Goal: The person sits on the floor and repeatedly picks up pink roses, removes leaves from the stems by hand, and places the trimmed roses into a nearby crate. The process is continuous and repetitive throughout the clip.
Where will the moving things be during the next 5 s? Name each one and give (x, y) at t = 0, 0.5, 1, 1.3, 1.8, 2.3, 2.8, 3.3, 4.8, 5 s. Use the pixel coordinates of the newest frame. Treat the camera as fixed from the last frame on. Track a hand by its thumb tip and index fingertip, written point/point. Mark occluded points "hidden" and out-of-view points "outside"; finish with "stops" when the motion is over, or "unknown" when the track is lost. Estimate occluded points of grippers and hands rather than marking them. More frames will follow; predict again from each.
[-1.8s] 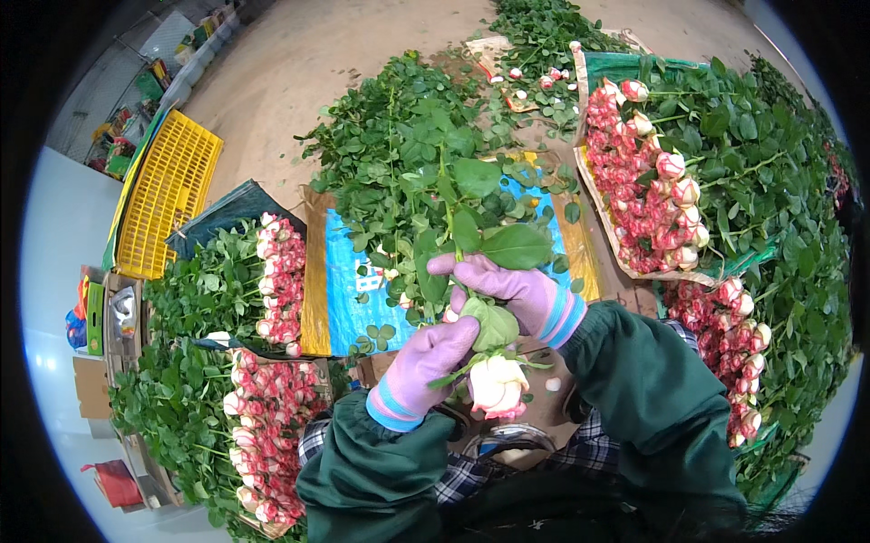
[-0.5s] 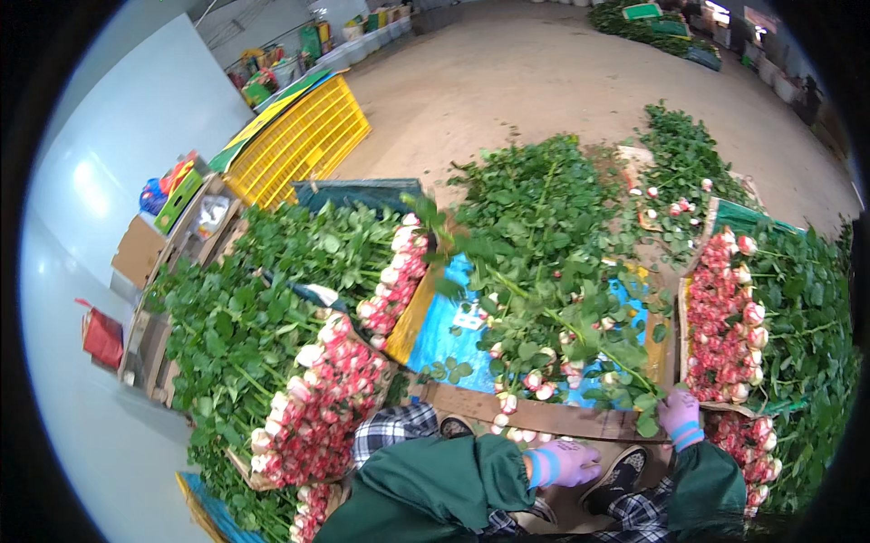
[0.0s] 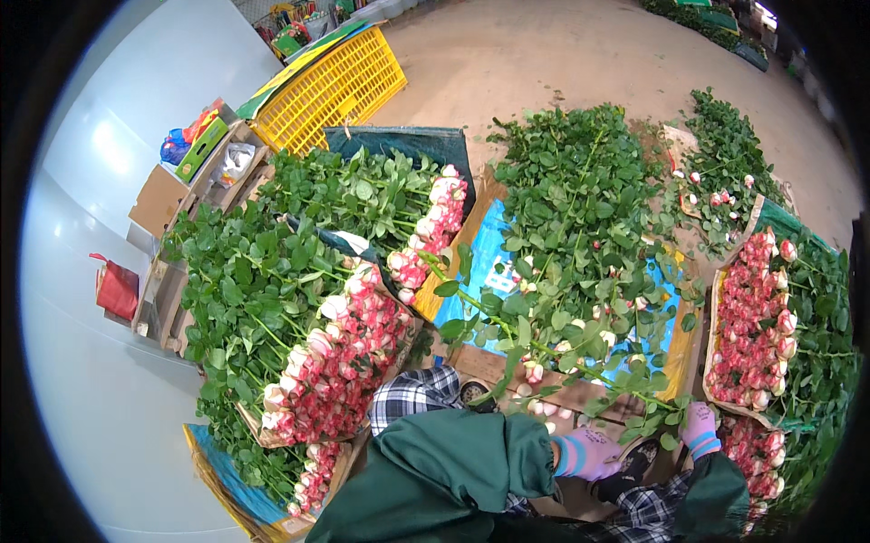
pink and cream rose with leafy stem: (564, 360) (577, 410) (582, 415) (582, 422) (576, 408) (579, 394) (578, 395) (629, 368) hidden hidden
left hand: (615, 468)/(610, 458) (607, 480)/(599, 472) (604, 474)/(597, 466) (592, 474)/(591, 466) (580, 472)/(582, 466) (531, 435)/(528, 438) (523, 437)/(519, 445) (529, 450)/(518, 443) (569, 386)/(556, 378) (547, 330)/(531, 322)
right hand: (682, 423)/(686, 414) (658, 431)/(659, 431) (639, 434)/(638, 436) (613, 432)/(613, 438) (608, 413)/(605, 412) (598, 390)/(595, 391) (601, 391)/(598, 393) (596, 384)/(596, 379) (722, 392)/(734, 373) (684, 398)/(693, 378)

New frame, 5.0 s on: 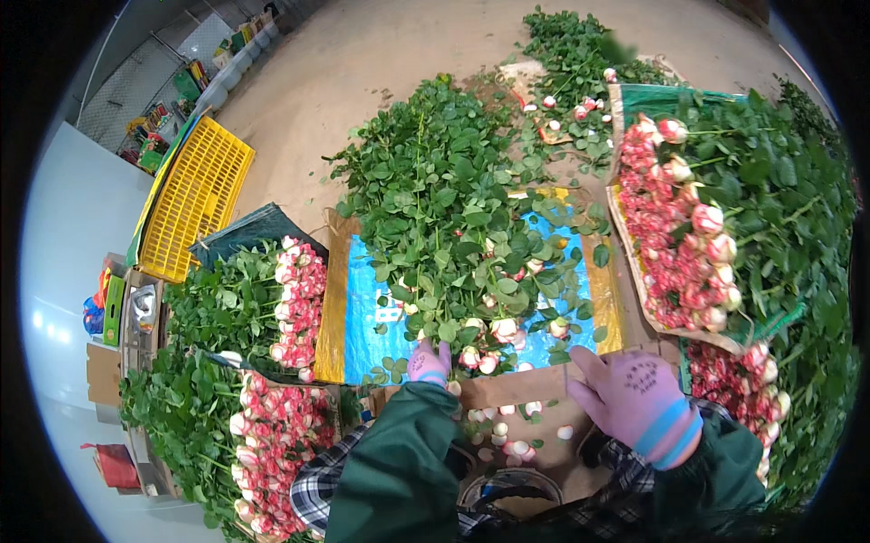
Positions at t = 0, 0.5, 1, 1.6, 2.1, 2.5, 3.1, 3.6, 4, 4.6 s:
small pink and white rose with long stem: (419, 231) (409, 214) (402, 213) (447, 372) (518, 299) (484, 313) (420, 333) (450, 406) (458, 416) (406, 372)
left hand: (445, 342)/(429, 340) (434, 320)/(424, 322) (400, 293)/(393, 297) (465, 405)/(492, 410) (459, 391)/(454, 353) (493, 431)/(491, 393) (532, 456)/(541, 433) (522, 467)/(542, 437) (515, 469)/(529, 447) (516, 459)/(512, 443)
right hand: (577, 390)/(585, 357) (555, 381)/(562, 345) (548, 383)/(558, 356) (465, 362)/(464, 373) (517, 297)/(509, 327) (489, 303)/(463, 307) (563, 374)/(554, 353) (582, 389)/(573, 381) (551, 403)/(554, 403) (536, 392)/(537, 379)

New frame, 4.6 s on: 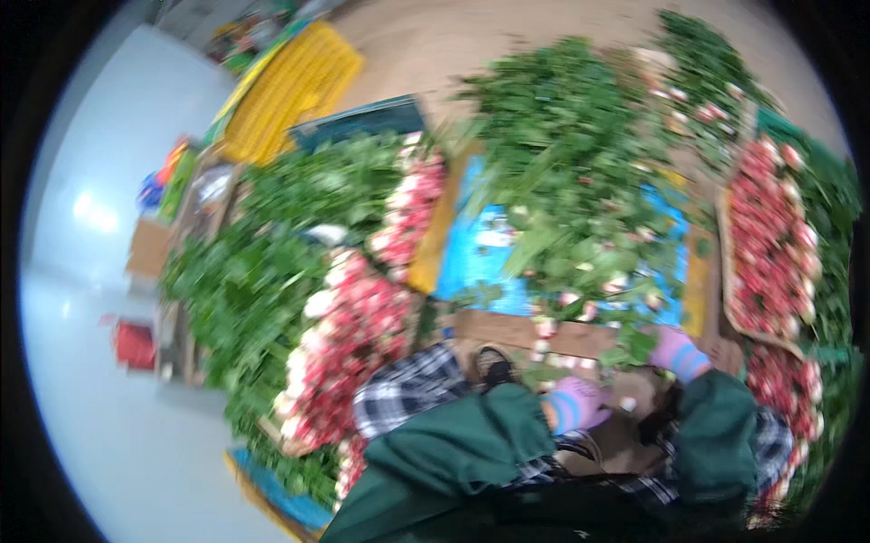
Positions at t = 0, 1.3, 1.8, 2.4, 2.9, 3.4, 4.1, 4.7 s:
pink-edged white rose with long stem: hidden hidden (557, 235) (602, 188) (645, 245) (641, 250) (680, 210) (678, 223)
left hand: (604, 410)/(602, 394) (374, 273)/(355, 263) (555, 314)/(539, 312) (560, 256)/(568, 266) (633, 325)/(640, 337) (621, 332)/(624, 345) (661, 358)/(648, 283) (627, 439)/(664, 419)
right hand: (636, 350)/(637, 340) (655, 343)/(659, 319) (664, 339)/(676, 338) (642, 327)/(645, 307) (640, 244)/(618, 271) (611, 286)/(603, 290) (668, 222)/(616, 198) (669, 294)/(667, 300)

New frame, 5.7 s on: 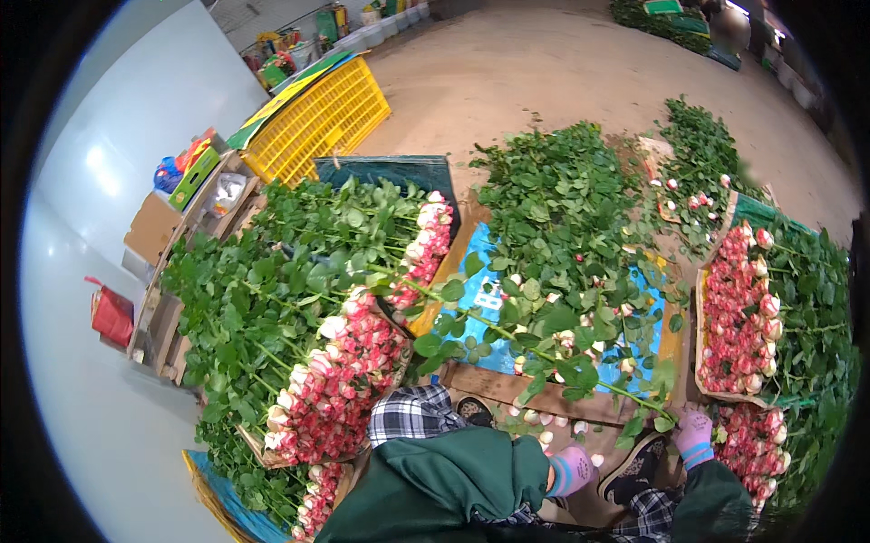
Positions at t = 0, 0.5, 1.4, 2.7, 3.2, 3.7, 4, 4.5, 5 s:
pink-edged white rose with long stem: (544, 356) (741, 280) (824, 364) (810, 363) stops
small cream and pink rosebud with leafy stem: hidden hidden (554, 223) (505, 235) (605, 257) (630, 329) (634, 323) (624, 336) (613, 341)
left hand: (573, 479)/(580, 473) (577, 487)/(583, 474) (576, 450)/(573, 440) (488, 277)/(477, 279) (581, 305)/(586, 323) (616, 388)/(625, 409) (609, 381)/(617, 402) (618, 403)/(626, 407) (620, 478)/(599, 479)
right hand: (674, 430)/(673, 414) (742, 338)/(739, 352) (828, 335)/(837, 337) (654, 366)/(660, 346) (617, 379)/(612, 371) (603, 348)/(589, 366) (609, 335)/(597, 347) (611, 344)/(580, 350) (599, 382)/(594, 374)

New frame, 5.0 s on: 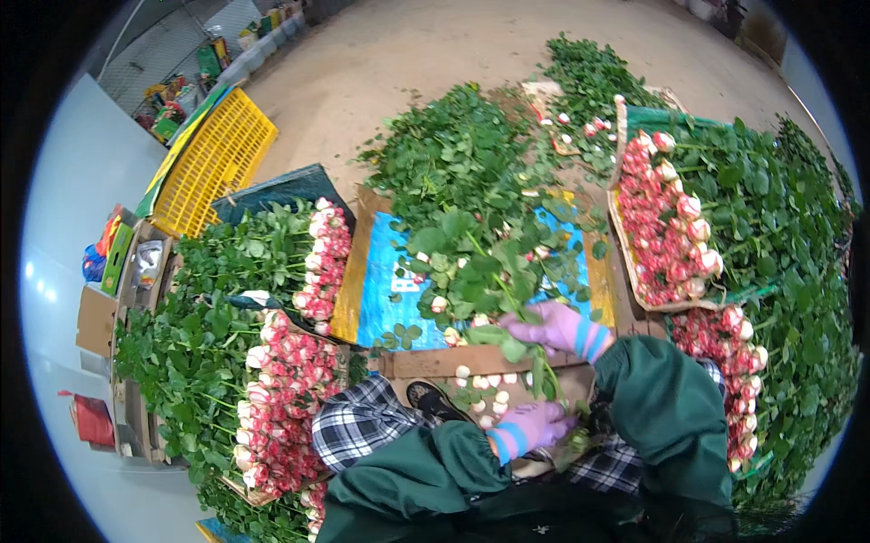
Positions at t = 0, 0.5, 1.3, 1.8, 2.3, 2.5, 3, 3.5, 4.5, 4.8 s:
small cream and pink rosebud with leafy stem: (506, 292) (492, 293) (487, 364) (502, 373) (516, 362) (532, 352) hidden (742, 508) hidden hidden
left hand: (575, 422)/(555, 429) (564, 416)/(557, 413) (566, 426)/(560, 423) (559, 425)/(550, 425) (549, 434)/(544, 431) (543, 434)/(539, 432) (507, 413)/(495, 411) (476, 399)/(464, 402) (466, 320)/(452, 320) (479, 278)/(465, 277)
right hand: (513, 335)/(510, 327) (618, 345)/(617, 334) (607, 366)/(607, 361) (571, 380)/(572, 382) (550, 373)/(551, 373) (564, 356)/(565, 357) unknown

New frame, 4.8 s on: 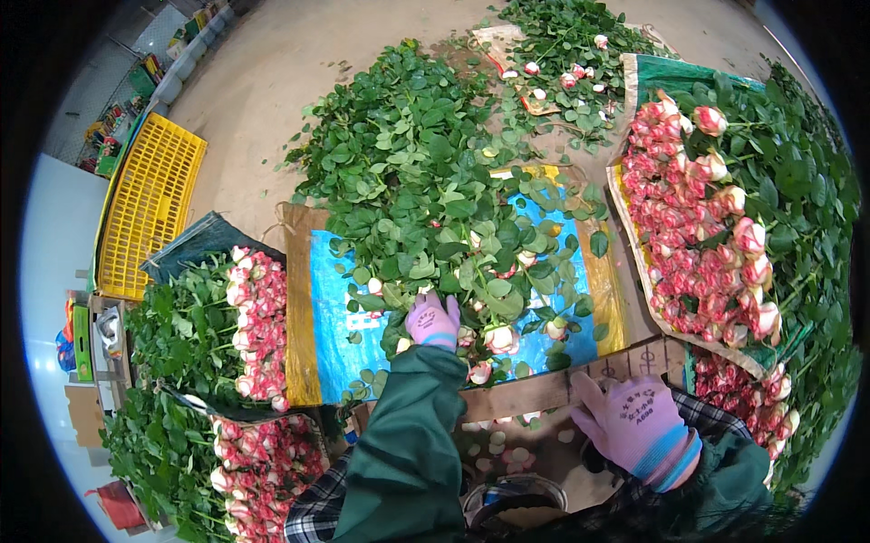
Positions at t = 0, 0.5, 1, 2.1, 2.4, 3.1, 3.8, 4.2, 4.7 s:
large pink and cream rose with leafy stem: (462, 251) (467, 255) (295, 206) (523, 534) (514, 515) outside (603, 520) (576, 519) outside
left hand: (449, 303)/(431, 302) (491, 292)/(475, 304) (277, 271)/(268, 265) (510, 496)/(546, 481) (492, 492)/(531, 471) (508, 540)/(608, 498) (515, 537)/(582, 471) (577, 499)/(576, 483) (493, 515)/(537, 535)
right hand: (576, 419)/(585, 384) (565, 418)/(575, 385) (550, 434)/(558, 406) (508, 393)/(477, 396) (492, 419)/(470, 394) (602, 386)/(550, 415) (575, 338)/(510, 320) (521, 396)/(510, 349) (524, 370)/(464, 386)

